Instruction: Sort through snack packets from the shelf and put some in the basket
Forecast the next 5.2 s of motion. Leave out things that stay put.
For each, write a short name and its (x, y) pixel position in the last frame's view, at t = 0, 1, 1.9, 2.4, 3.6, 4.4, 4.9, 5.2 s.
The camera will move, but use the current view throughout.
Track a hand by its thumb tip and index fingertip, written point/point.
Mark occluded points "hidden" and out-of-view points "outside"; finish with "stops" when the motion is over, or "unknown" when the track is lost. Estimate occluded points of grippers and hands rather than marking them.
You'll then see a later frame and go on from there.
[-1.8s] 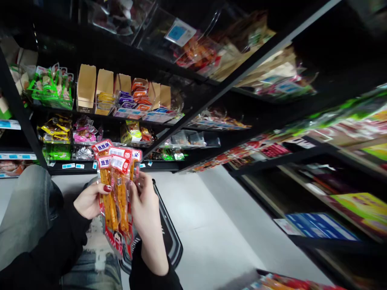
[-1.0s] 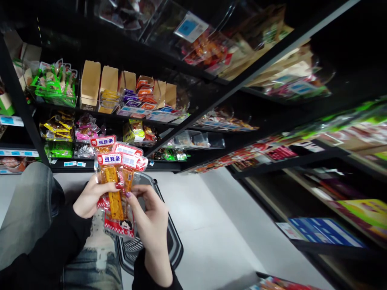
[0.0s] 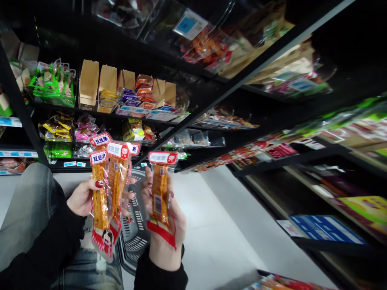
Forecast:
bunch of orange snack packets: (110, 192) (122, 198) (111, 178) (110, 178) (118, 185) (114, 178) (116, 181) (120, 184)
orange snack packet with red ends: (161, 195) (134, 192) hidden hidden hidden hidden hidden hidden
orange snack packet with red ends: hidden (118, 208) (117, 187) (157, 185) hidden hidden hidden hidden
orange snack packet with red ends: hidden hidden hidden (116, 181) (133, 200) (163, 203) (151, 208) (152, 189)
left hand: (104, 186)/(124, 173) (124, 198)/(126, 185) (120, 177)/(122, 175) (111, 182)/(117, 176) (132, 201)/(133, 190) (119, 178)/(124, 182) (113, 181)/(117, 188) (121, 189)/(125, 195)
right hand: (166, 189)/(157, 170) (138, 182)/(134, 179) (114, 198)/(120, 183) (155, 186)/(153, 182) (149, 191)/(148, 177) (186, 184)/(155, 182) (154, 184)/(148, 185) (152, 179)/(150, 187)

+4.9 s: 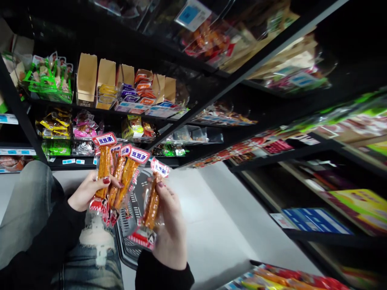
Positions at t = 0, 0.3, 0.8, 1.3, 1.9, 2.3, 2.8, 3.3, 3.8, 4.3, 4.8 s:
bunch of orange snack packets: (115, 179) (119, 182) (124, 188) (124, 188) (123, 183) (123, 184) (122, 185) (121, 185) (117, 185) (117, 183) (109, 181)
orange snack packet with red ends: (151, 205) (152, 186) (139, 191) hidden hidden hidden hidden hidden hidden hidden hidden
orange snack packet with red ends: hidden hidden hidden hidden hidden (160, 188) (139, 185) hidden hidden hidden hidden
orange snack packet with red ends: hidden hidden hidden hidden hidden hidden hidden hidden (119, 183) (124, 184) (155, 186)
left hand: (112, 178)/(116, 186) (120, 187)/(124, 192) (133, 195)/(138, 194) (133, 194)/(137, 193) (121, 177)/(133, 184) (124, 181)/(109, 150) (128, 186)/(122, 174) (118, 172)/(115, 161) (125, 182)/(125, 176) (123, 173)/(121, 171) (111, 175)/(119, 168)
right hand: (154, 181)/(147, 182) (152, 176)/(149, 184) (150, 177)/(141, 185) (159, 180)/(157, 171) unknown

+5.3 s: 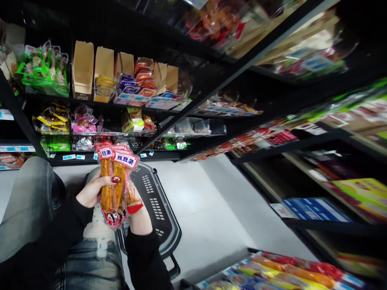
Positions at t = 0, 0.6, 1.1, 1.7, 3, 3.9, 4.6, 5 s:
bunch of orange snack packets: (115, 182) (109, 172) (109, 170) (105, 166) (117, 177) (116, 179) (107, 166) (109, 168)
orange snack packet with red ends: hidden hidden (113, 170) (155, 167) (132, 183) hidden hidden hidden
left hand: (116, 180)/(120, 169) (114, 166)/(114, 162) (111, 163)/(114, 165) (108, 170)/(109, 158) (112, 192)/(115, 175) (116, 195)/(123, 176) (111, 160)/(116, 159) (115, 164)/(118, 160)
right hand: (118, 173)/(115, 178) (101, 190)/(117, 181) (115, 185)/(120, 168) (157, 177)/(137, 174) (136, 183)/(123, 182) (127, 180)/(126, 193) (110, 184)/(122, 165) (120, 180)/(124, 167)

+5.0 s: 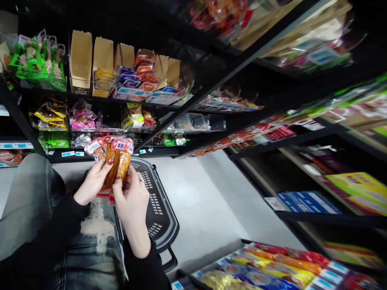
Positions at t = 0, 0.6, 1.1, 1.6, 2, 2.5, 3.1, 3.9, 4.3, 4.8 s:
bunch of orange snack packets: (109, 165) (108, 165) (105, 166) (108, 170) (115, 174) (124, 176) (120, 177) (112, 168) (114, 172) (128, 187)
orange snack packet with red ends: (123, 166) (133, 174) (153, 179) (168, 189) (145, 175) hidden hidden hidden hidden hidden
orange snack packet with red ends: hidden hidden hidden hidden hidden (124, 183) (124, 183) (167, 199) (159, 197) hidden
left hand: (115, 160)/(117, 157) (114, 165)/(115, 157) (106, 166)/(109, 158) (105, 174)/(110, 166) (110, 187)/(119, 176) (121, 188)/(127, 174) (125, 182)/(127, 174) (114, 162)/(119, 164) (110, 167)/(119, 170) (129, 183)/(139, 186)
right hand: (120, 177)/(124, 164) (137, 179)/(128, 170) (161, 180)/(148, 181) (172, 196)/(145, 177) (151, 182)/(141, 173) unknown

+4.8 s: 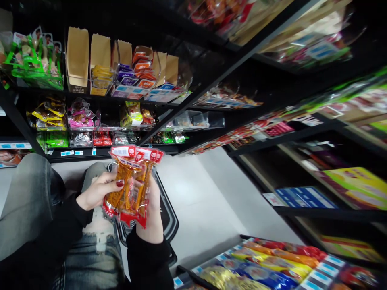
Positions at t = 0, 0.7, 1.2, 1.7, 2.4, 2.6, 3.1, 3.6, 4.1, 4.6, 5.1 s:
bunch of orange snack packets: (126, 185) (123, 184) (122, 180) (115, 168) (115, 170) (114, 170) (115, 177) (119, 182) (119, 174) (110, 175) (108, 175)
orange snack packet with red ends: hidden hidden (113, 178) (129, 183) (152, 187) (153, 185) (144, 178) hidden hidden hidden hidden
orange snack packet with red ends: hidden hidden hidden hidden hidden hidden hidden hidden (118, 174) (124, 172) (148, 181)
left hand: (126, 181)/(137, 184) (116, 175)/(119, 177) (118, 170)/(124, 173) (114, 161)/(124, 161) (117, 168)/(101, 141) (115, 172)/(112, 157) (121, 181)/(124, 168) (124, 176)/(125, 166) (116, 161)/(123, 162) (118, 167)/(118, 163) (114, 162)/(115, 160)

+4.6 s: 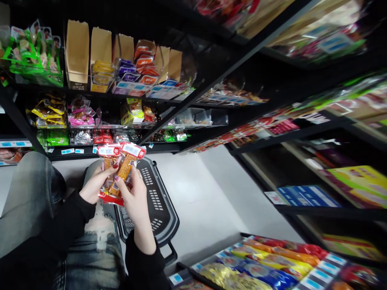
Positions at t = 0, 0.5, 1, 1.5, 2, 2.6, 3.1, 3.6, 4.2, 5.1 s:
bunch of orange snack packets: (111, 174) (108, 173) (106, 174) (119, 186) (114, 180) (110, 176) (108, 176) (109, 177) (118, 183) (111, 177)
orange snack packet with red ends: (125, 171) (149, 180) (141, 175) hidden hidden hidden hidden hidden hidden hidden
orange snack packet with red ends: hidden hidden hidden hidden hidden (135, 175) (155, 180) (151, 178) (134, 174) hidden
left hand: (118, 165)/(119, 161) (114, 161)/(115, 158) (105, 161)/(116, 157) (118, 174)/(118, 166) (118, 165)/(120, 161) (114, 158)/(116, 158) (109, 157)/(118, 155) (109, 158)/(119, 156) (120, 167)/(122, 167) (113, 157)/(118, 167)
right hand: (117, 176)/(121, 161) (146, 175)/(148, 172) (145, 173)/(140, 164) (124, 172)/(123, 169) (119, 175)/(125, 177) (140, 172)/(142, 179) (163, 174)/(154, 166) (156, 171)/(156, 168) (133, 174)/(137, 161) (118, 179)/(122, 189)

